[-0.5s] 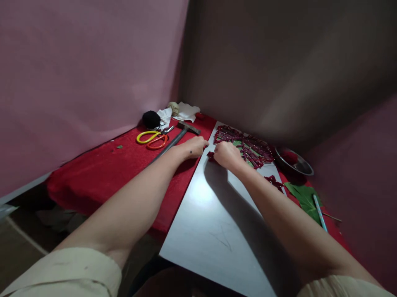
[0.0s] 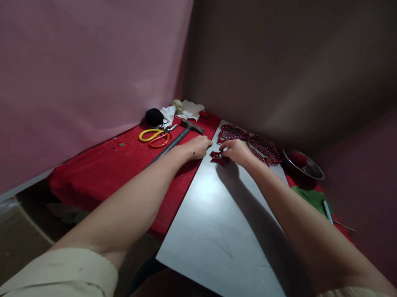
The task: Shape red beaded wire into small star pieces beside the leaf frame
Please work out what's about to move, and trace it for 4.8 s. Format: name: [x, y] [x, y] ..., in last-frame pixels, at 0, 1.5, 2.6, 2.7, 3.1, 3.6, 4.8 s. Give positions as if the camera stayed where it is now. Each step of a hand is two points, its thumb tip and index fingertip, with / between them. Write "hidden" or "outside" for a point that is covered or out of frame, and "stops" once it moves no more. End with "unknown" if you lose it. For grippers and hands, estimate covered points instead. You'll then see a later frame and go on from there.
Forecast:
left hand: [204, 149]/[209, 150] [217, 152]/[219, 154] [215, 149]/[220, 150] [214, 147]/[219, 146] [214, 147]/[212, 148] [214, 150]/[212, 150] [212, 151]/[214, 153]
right hand: [224, 154]/[218, 151] [222, 151]/[219, 151] [226, 137]/[224, 136] [221, 137]/[219, 137] [215, 137]/[213, 138] [216, 145]/[212, 144] [226, 149]/[220, 147]

